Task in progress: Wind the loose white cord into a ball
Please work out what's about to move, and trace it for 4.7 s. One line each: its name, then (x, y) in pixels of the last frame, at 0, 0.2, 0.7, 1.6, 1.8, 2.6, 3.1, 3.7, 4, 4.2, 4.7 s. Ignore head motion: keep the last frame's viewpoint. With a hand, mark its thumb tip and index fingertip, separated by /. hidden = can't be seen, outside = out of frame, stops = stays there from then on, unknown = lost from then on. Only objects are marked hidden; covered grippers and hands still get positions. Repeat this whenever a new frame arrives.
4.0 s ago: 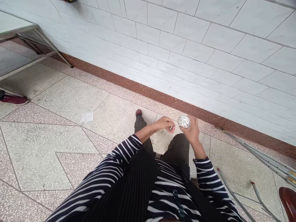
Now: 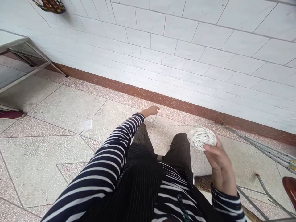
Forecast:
ball of white cord: (202, 138) (183, 132) (177, 137) (185, 141) (184, 141) (196, 146) (181, 141) (182, 142) (184, 141) (182, 141) (177, 145)
left hand: (160, 113)/(162, 112) (171, 127)/(174, 124) (172, 123)/(174, 125) (176, 139)/(178, 133) (174, 138)/(176, 142) (165, 120)/(169, 118) (175, 131)/(176, 133) (176, 134)/(175, 136) (176, 137)/(175, 140) (174, 135)/(171, 139) (174, 131)/(173, 134)
right hand: (197, 142)/(200, 128) (183, 135)/(186, 127) (177, 140)/(178, 131) (187, 148)/(187, 132) (187, 146)/(185, 133) (198, 149)/(193, 133) (182, 144)/(181, 135) (184, 145)/(181, 135) (187, 143)/(183, 136) (186, 145)/(181, 135) (180, 152)/(178, 136)

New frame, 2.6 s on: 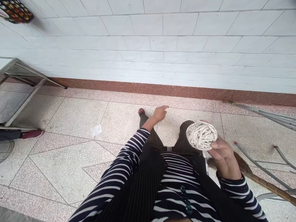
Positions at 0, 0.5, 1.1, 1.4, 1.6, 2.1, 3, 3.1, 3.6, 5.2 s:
ball of white cord: (202, 136) (186, 132) (187, 132) (189, 131) (187, 131) (182, 137) (184, 140) (186, 142) (188, 131) (278, 145)
left hand: (167, 112)/(171, 109) (179, 122)/(180, 123) (180, 124)/(180, 127) (180, 128)/(180, 131) (177, 127)/(176, 131) (177, 122)/(177, 125) (172, 121)/(172, 124) (171, 122)/(171, 125) (182, 126)/(185, 123) (157, 90)/(160, 90)
right hand: (204, 139)/(197, 122) (187, 135)/(185, 125) (189, 136)/(185, 125) (192, 133)/(188, 126) (191, 135)/(185, 125) (187, 144)/(181, 127) (188, 149)/(182, 131) (190, 150)/(184, 131) (190, 138)/(188, 124) (284, 145)/(287, 123)

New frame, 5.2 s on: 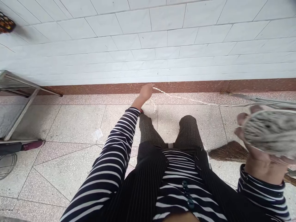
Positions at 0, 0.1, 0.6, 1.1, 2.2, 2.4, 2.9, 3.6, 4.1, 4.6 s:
ball of white cord: (272, 132) (237, 124) (179, 126) (177, 132) (186, 112) (188, 112) (196, 108) (184, 122) (199, 108) (197, 112)
left hand: (152, 89)/(155, 88) (158, 95)/(161, 93) (177, 125)/(177, 121) (167, 115)/(170, 116) (178, 129)/(175, 134) (174, 125)/(175, 129) (173, 129)/(173, 134) (181, 122)/(182, 119) (173, 129)/(174, 134) (177, 123)/(178, 128)
right hand: (277, 132)/(279, 110) (235, 131)/(240, 110) (180, 131)/(178, 120) (180, 138)/(176, 124) (182, 119)/(191, 108) (186, 118)/(194, 107) (192, 114)/(204, 103) (184, 128)/(187, 113) (194, 118)/(206, 103) (195, 116)/(202, 106)

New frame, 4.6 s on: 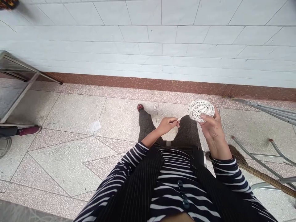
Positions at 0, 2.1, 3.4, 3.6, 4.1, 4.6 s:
ball of white cord: (201, 110) (271, 113) (181, 119) (183, 118) (189, 109) (184, 109)
left hand: (179, 121)/(179, 126) (160, 104)/(163, 106) (176, 114)/(180, 110) (177, 115)/(179, 114) (175, 118)/(176, 122) (173, 125)/(175, 129)
right hand: (199, 115)/(207, 105) (254, 124)/(283, 103) (183, 127)/(184, 107) (183, 125)/(184, 107) (185, 115)/(191, 102) (180, 114)/(185, 104)

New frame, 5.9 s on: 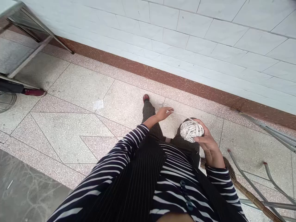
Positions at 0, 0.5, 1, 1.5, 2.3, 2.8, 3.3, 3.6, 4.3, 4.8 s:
ball of white cord: (191, 131) (210, 136) (276, 145) outside (211, 119) (225, 125) (268, 136) (250, 132) (249, 127) (249, 123)
left hand: (172, 112)/(174, 112) (174, 121)/(178, 117) (168, 113)/(168, 117) (166, 113)/(168, 112) (191, 112)/(190, 117) (180, 109)/(181, 112) (175, 117)/(174, 120) (180, 121)/(183, 116) (169, 116)/(171, 119) (179, 113)/(183, 110)
right hand: (192, 138)/(192, 121) (217, 144)/(209, 121) (279, 152)/(274, 125) (290, 143)/outside (215, 121)/(214, 109) (231, 129)/(231, 114) (274, 148)/(280, 119) (258, 143)/(269, 118) unknown

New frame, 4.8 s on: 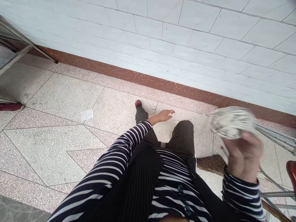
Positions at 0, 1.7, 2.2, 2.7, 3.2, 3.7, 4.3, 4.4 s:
ball of white cord: (232, 122) hidden hidden (216, 130) (192, 126) (184, 130) (193, 122) (186, 127)
left hand: (172, 117)/(175, 113) (162, 91)/(161, 95) (164, 86)/(165, 89) (167, 98)/(171, 97) (185, 113)/(185, 114) (175, 100)/(178, 101) (169, 110)/(169, 114) (171, 105)/(174, 104)

